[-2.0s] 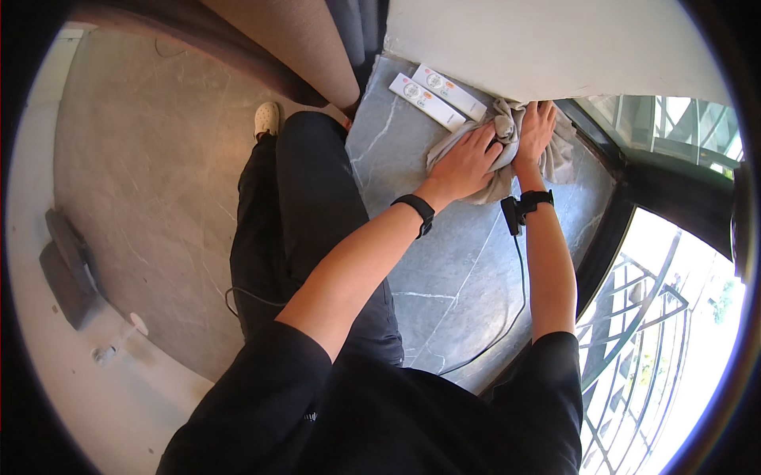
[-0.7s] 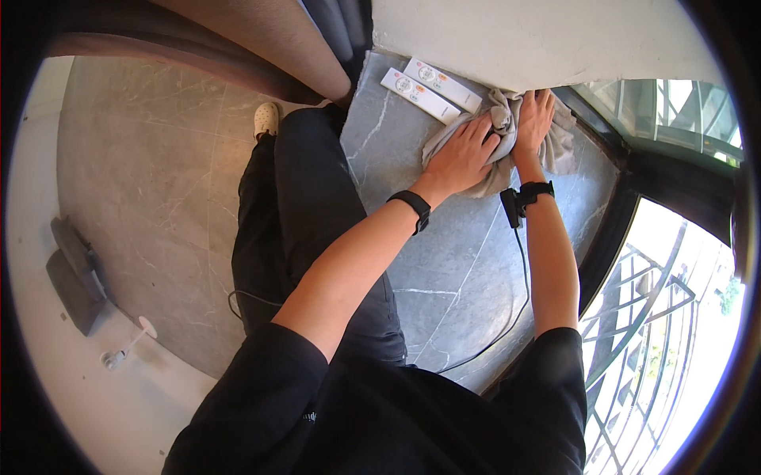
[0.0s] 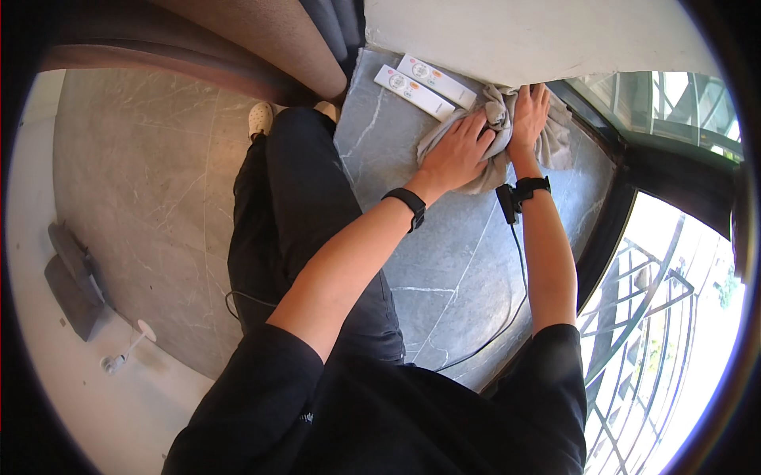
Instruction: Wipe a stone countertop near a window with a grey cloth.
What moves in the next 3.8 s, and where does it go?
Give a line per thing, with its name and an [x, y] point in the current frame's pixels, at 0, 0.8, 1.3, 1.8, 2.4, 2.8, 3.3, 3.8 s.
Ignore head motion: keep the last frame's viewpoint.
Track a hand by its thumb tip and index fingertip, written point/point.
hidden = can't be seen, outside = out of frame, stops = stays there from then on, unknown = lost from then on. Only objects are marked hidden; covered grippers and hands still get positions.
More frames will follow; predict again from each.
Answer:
grey cloth: [498, 137] [499, 139] [499, 138] [490, 144] [509, 166] [537, 150] [537, 148] [506, 182]
left hand: [485, 158]/[491, 132] [484, 158]/[491, 134] [486, 159]/[492, 132] [472, 177]/[478, 143] [474, 184]/[487, 148] [510, 155]/[526, 128] [499, 165]/[516, 135] [461, 195]/[481, 155]
right hand: [520, 94]/[523, 78] [517, 97]/[518, 87] [524, 97]/[525, 90] [512, 128]/[522, 110] [556, 168]/[578, 161] [576, 150]/[596, 152] [574, 146]/[593, 149] [534, 206]/[555, 194]

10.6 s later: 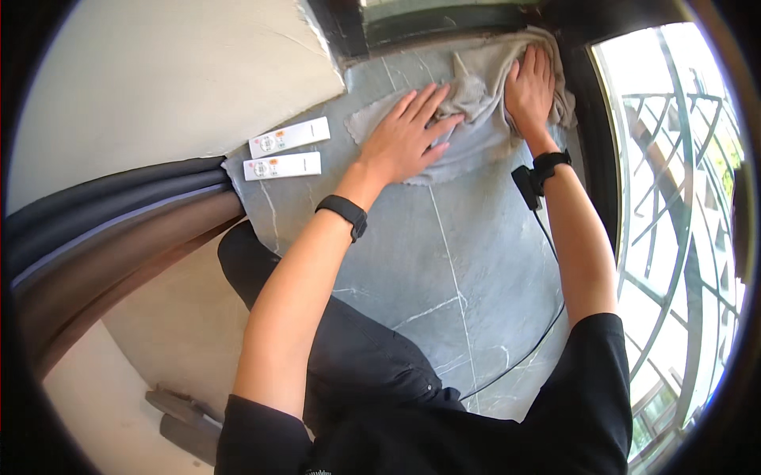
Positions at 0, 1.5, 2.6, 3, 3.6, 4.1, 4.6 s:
grey cloth: [478, 113] [430, 118] [417, 129] [414, 136] [421, 130] [436, 113] [440, 94]
left hand: [447, 142]/[463, 112] [424, 161]/[417, 135] [404, 163]/[404, 140] [400, 163]/[400, 142] [401, 160]/[399, 138] [415, 152]/[412, 140] [425, 140]/[422, 129]
right hand: [516, 60]/[534, 44] [430, 70]/[428, 51] [406, 72]/[399, 55] [396, 83]/[382, 68] [412, 64]/[414, 54] [435, 55]/[433, 33] [436, 56]/[446, 24]

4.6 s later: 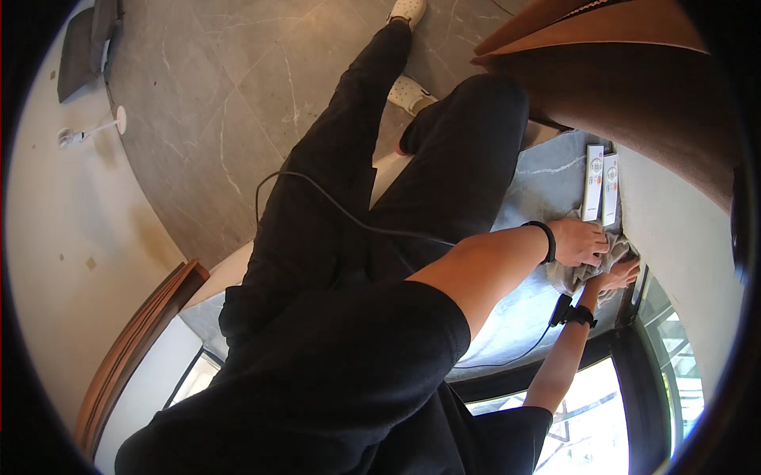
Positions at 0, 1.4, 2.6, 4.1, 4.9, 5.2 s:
grey cloth: [602, 258] [581, 247] [581, 250] [584, 284] [557, 292] [568, 287]
left hand: [585, 262]/[591, 258] [567, 244]/[581, 244] [568, 245]/[582, 247] [582, 268]/[599, 274] [560, 279]/[578, 284] [570, 278]/[585, 283]
right hand: [619, 245]/[638, 255] [614, 239]/[624, 241] [613, 240]/[624, 242] [602, 303]/[610, 305] [549, 319]/[559, 326] [576, 313]/[587, 316]

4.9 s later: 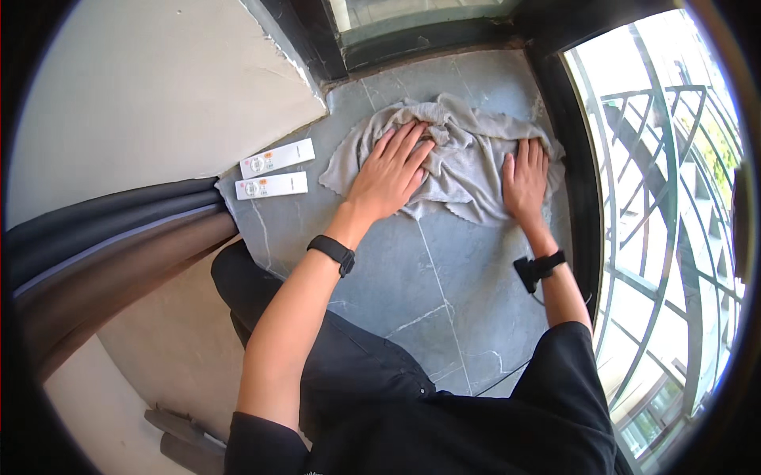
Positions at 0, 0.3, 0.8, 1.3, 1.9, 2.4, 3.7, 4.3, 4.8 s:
grey cloth: [454, 159] [455, 136] [458, 169] [473, 143] [472, 104] [445, 132] [410, 114] stops
left hand: [421, 171]/[430, 140] [424, 150]/[433, 123] [411, 173]/[421, 141] [455, 132]/[469, 107] [465, 100]/[469, 69] [425, 143]/[426, 110] [403, 149]/[399, 116] [395, 148]/[393, 128] [392, 145]/[391, 128]
right hand: [508, 157]/[524, 136] [509, 107]/[518, 83] [514, 184]/[536, 170] [513, 133]/[520, 106] [495, 83]/[498, 57] [476, 99]/[488, 81] [434, 54]/[467, 52] [417, 79]/[427, 60] [427, 82]/[430, 56]

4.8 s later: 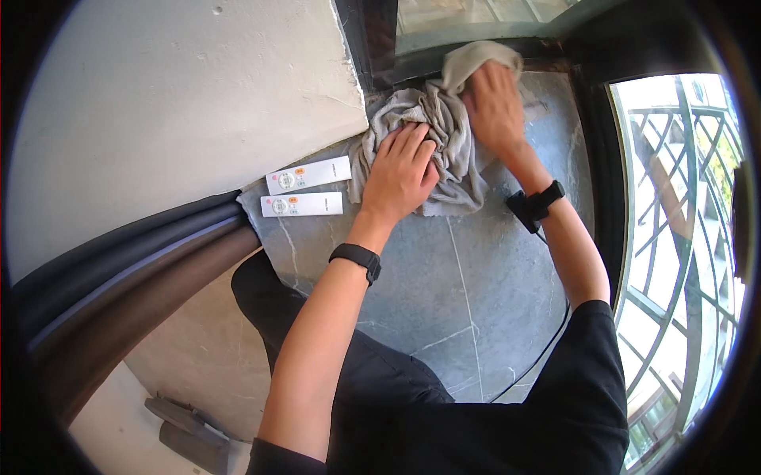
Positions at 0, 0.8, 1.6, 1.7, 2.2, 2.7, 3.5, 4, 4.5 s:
grey cloth: [445, 128] [458, 131] [458, 123] [469, 118] [468, 115] [470, 114] [464, 119] stops
left hand: [430, 162]/[431, 144] [429, 164]/[434, 136] [425, 145]/[426, 114] [427, 149]/[429, 118] [426, 140]/[429, 110] stops
right hand: [466, 97]/[472, 69] [506, 91]/[509, 66] [505, 91]/[513, 64] [522, 84]/[536, 61] [530, 57]/[545, 48] stops

